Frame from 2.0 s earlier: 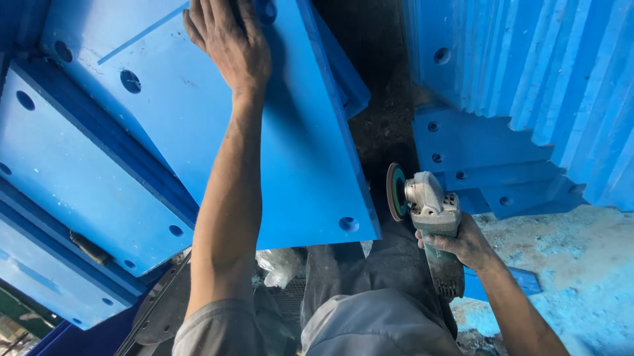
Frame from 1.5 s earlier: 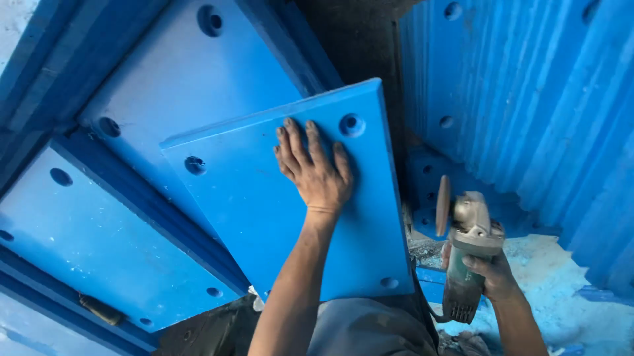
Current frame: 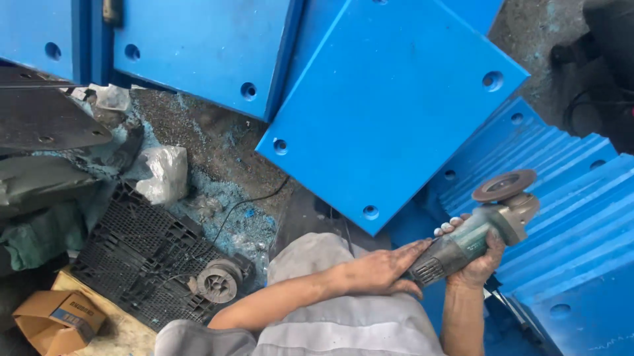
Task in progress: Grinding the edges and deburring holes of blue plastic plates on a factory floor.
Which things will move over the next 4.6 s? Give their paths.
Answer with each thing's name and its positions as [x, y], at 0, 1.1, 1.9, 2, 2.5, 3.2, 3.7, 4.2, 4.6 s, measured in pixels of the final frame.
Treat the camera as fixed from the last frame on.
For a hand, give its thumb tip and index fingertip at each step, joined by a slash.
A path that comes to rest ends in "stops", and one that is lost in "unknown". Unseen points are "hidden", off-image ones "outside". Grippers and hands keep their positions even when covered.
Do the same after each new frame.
blue plastic plate with corner holes: [391, 104] [391, 104] [404, 114] [398, 117] [411, 120] [589, 325] [595, 311] [608, 271] [608, 271]
angle grinder: [471, 235] [49, 16] [72, 34] stops
left hand: [416, 296]/[426, 241] [100, 78]/[68, 57] [175, 114]/[142, 116] [248, 137]/[239, 136] [290, 142]/[301, 140] outside outside [313, 146]/[307, 134] [178, 95]/[165, 85]
right hand: [494, 233]/[466, 217] [335, 157]/[339, 157] [448, 166]/[459, 174] [475, 144]/[486, 149] [566, 117]/[613, 120] outside outside outside [284, 93]/[284, 76]

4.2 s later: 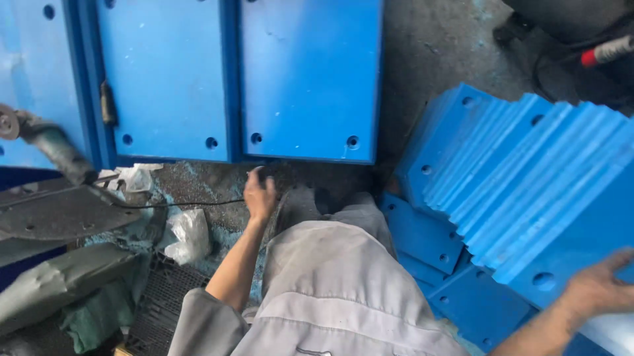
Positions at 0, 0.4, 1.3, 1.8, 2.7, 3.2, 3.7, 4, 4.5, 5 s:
hand deburring tool: [107, 103] [107, 103] [134, 91] [272, 111] [301, 103] [296, 105] [302, 107] [297, 118] [272, 126] [224, 144]
blue plastic plate with corner holes: [166, 74] [166, 74] [195, 88] [230, 87] [269, 111] [288, 120] [295, 126] [293, 123] [281, 117] [281, 102]
left hand: [269, 178]/[262, 168] [149, 154]/[137, 147] [178, 132]/[162, 125] [215, 138]/[210, 133] [224, 110]/[205, 105] [232, 111]/[214, 110] [236, 114]/[225, 116] [232, 113]/[221, 114] [227, 122]/[220, 120] [240, 153]/[250, 150]
right hand: [624, 256]/outside [226, 136]/[225, 122] [141, 115]/[139, 100] [276, 123]/[281, 110] [310, 107]/[313, 99] [308, 108]/[306, 100] [314, 111]/[313, 103] [308, 123]/[309, 120] [277, 134]/[283, 123] [236, 142]/[236, 137]

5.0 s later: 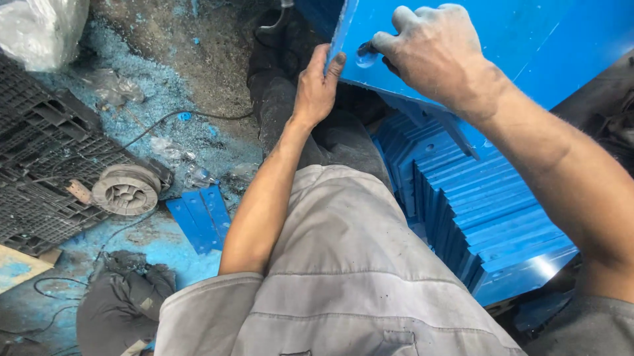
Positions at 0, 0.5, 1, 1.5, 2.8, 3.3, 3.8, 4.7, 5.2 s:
hand deburring tool: [372, 48] [387, 78] [406, 48] outside hidden outside hidden hidden outside
blue plastic plate with corner holes: [475, 35] [449, 37] [471, 14] outside outside outside outside outside outside
left hand: [339, 54]/[335, 47] [348, 61]/[345, 59] [350, 61]/[350, 60] outside outside outside outside outside outside
right hand: [385, 56]/[388, 44] [401, 94]/[396, 72] [395, 50]/[409, 54] outside unknown

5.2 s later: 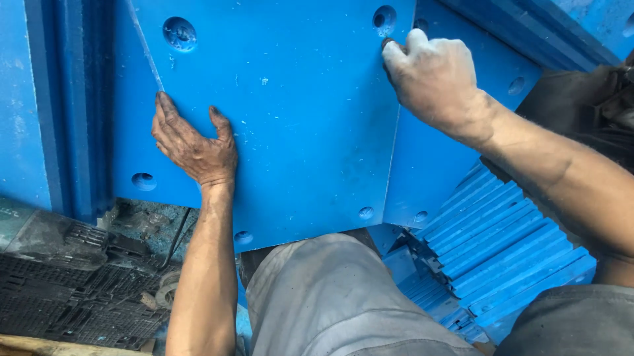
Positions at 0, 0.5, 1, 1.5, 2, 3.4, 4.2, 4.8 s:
hand deburring tool: [387, 45] [398, 120] [404, 168] [393, 160] [395, 220] outside outside [587, 273]
blue plastic plate with corner holes: [292, 114] [294, 125] [289, 121] [297, 114] [271, 215] outside [408, 281] [435, 215]
left hand: [213, 106]/[162, 93] [215, 110]/[161, 89] [198, 119]/[143, 101] [215, 219]/[205, 209] outside outside unknown

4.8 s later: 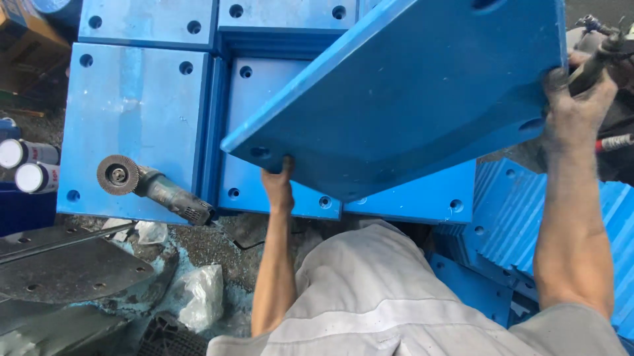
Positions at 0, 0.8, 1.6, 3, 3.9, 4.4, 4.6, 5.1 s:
hand deburring tool: [592, 67] [398, 159] [414, 148] [410, 138] [407, 143] [414, 136] [405, 142] [402, 141]
blue plastic plate with corner holes: [416, 94] [366, 188] [431, 150] [411, 141] [419, 137] [413, 145] [418, 143] [426, 144]
left hand: [288, 156]/[279, 149] [343, 190]/[319, 165] [422, 136]/[405, 106] [402, 149]/[381, 117] [409, 141]/[385, 109] [399, 137]/[379, 107] [404, 133]/[384, 104] [412, 139]/[395, 108]
right hand: [536, 78]/[548, 71] [385, 164]/[389, 153] [414, 148]/[413, 143] [407, 137]/[410, 130] [402, 144]/[407, 136] [408, 136]/[409, 130] [402, 143]/[405, 135] [398, 139]/[401, 133]

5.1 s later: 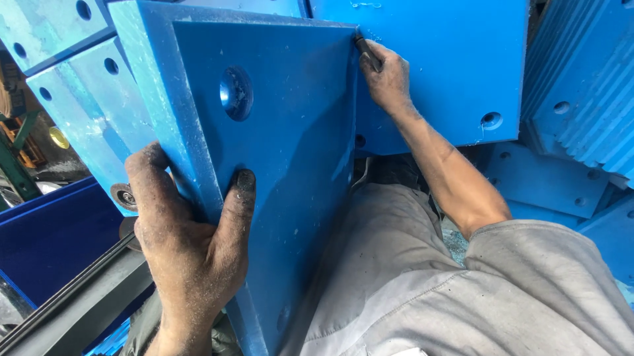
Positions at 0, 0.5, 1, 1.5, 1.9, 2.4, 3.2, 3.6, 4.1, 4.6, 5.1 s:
hand deburring tool: [368, 52] [372, 49] [377, 49] [360, 38] [378, 51] [367, 50] [370, 54] [369, 55] [359, 58] [325, 62] [257, 118]
blue plastic plate with corner holes: [277, 163] [271, 158] [274, 156] [275, 160] [271, 160] [274, 161] [264, 165] [262, 165] [260, 165] [249, 186] [224, 254]
left hand: [240, 176]/[178, 149] [235, 163]/[175, 136] [236, 171]/[174, 149] [241, 175]/[180, 145] [235, 173]/[176, 143] [247, 182]/[184, 149] [242, 175]/[177, 140] [241, 179]/[180, 144] [246, 177]/[185, 140] [237, 174]/[172, 132] [221, 229]/[154, 182]
right hand: [359, 54]/[363, 39] [367, 54]/[369, 40] [372, 53]/[375, 40] [355, 44]/[356, 27] [373, 57]/[376, 42] [356, 54]/[363, 36] [362, 59]/[365, 43] [363, 59]/[364, 42] [348, 62]/[355, 43] [309, 76]/[315, 45] [183, 142]/[200, 102]

